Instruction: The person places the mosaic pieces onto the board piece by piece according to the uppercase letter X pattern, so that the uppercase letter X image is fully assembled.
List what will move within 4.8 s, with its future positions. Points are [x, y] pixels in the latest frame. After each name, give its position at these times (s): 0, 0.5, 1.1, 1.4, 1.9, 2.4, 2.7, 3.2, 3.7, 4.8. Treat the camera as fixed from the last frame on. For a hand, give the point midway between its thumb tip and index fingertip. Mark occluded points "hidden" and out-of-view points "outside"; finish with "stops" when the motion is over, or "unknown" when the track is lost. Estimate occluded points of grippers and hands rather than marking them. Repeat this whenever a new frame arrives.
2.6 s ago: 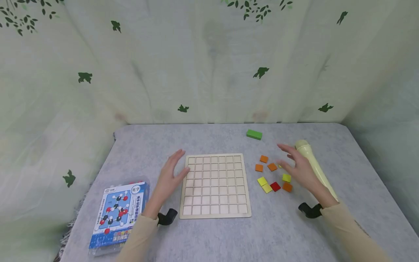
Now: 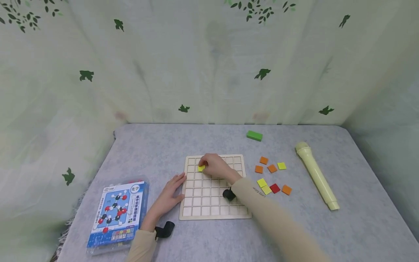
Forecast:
orange square tile: [264, 160] [264, 160] [264, 160] [264, 161] [264, 161] [245, 163] [232, 167] stops
yellow square tile: [282, 166] [282, 166] [282, 166] [282, 166] [282, 166] [282, 166] [282, 166] [282, 166] [282, 166] [231, 168]
right hand: [195, 167] [193, 167] [214, 158] [247, 155] [257, 162] [239, 163] [226, 166] [227, 165] [267, 164] [225, 168]

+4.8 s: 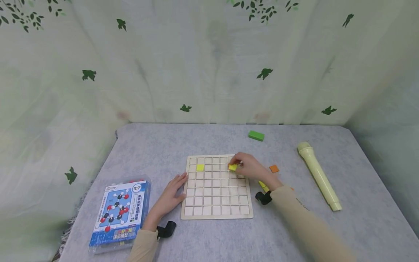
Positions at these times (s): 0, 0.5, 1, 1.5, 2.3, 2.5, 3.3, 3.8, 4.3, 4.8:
yellow square tile: [233, 167] [208, 175] stops
orange square tile: [261, 169] [261, 169] [261, 169] [261, 170] [232, 174] [224, 175] stops
red square tile: [277, 188] [277, 188] [277, 188] [277, 188] [277, 188] [277, 188] [277, 188] [278, 188] [278, 189] [269, 183]
right hand: [227, 167] [203, 175] [210, 170] [256, 168] [226, 173] [219, 174] [267, 178] [271, 189] [270, 190] [261, 184]

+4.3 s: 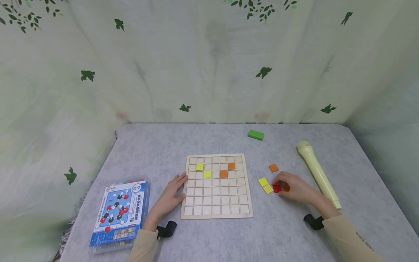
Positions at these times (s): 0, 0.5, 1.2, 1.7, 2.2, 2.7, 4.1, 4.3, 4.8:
red square tile: [277, 188] [268, 183] [217, 183] stops
orange square tile: [274, 167] [274, 167] [274, 167] [274, 167] [274, 167] [274, 167] [254, 173] [234, 182] [207, 191]
right hand: [270, 189] [260, 184] [210, 184] [215, 179] [256, 182] [255, 182] [246, 175] [226, 183] [200, 192]

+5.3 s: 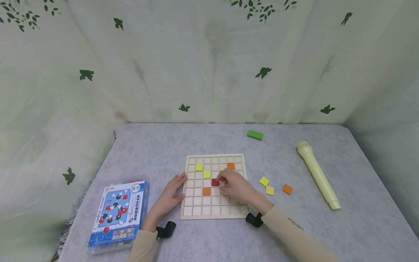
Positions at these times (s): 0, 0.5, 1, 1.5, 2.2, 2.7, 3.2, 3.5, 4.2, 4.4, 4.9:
yellow square tile: [264, 181] [264, 181] [246, 182] [225, 192] stops
orange square tile: [287, 189] [287, 189] [287, 189] [287, 189] [287, 189] [288, 190] [269, 188] [227, 200] [201, 201] stops
right hand: [213, 185] [257, 182] [239, 183] [219, 191] [242, 187] [278, 192] [260, 189] [220, 201] [192, 203] [189, 203] [192, 199]

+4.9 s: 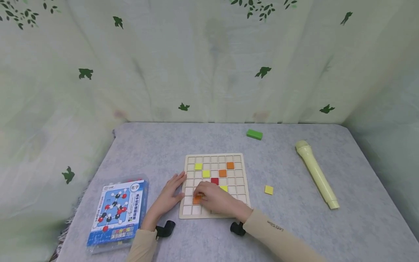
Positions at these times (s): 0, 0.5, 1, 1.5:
yellow square tile: [269, 190] [269, 190] [267, 189] [235, 200]
right hand: [191, 198] [250, 187] [259, 190] [229, 201]

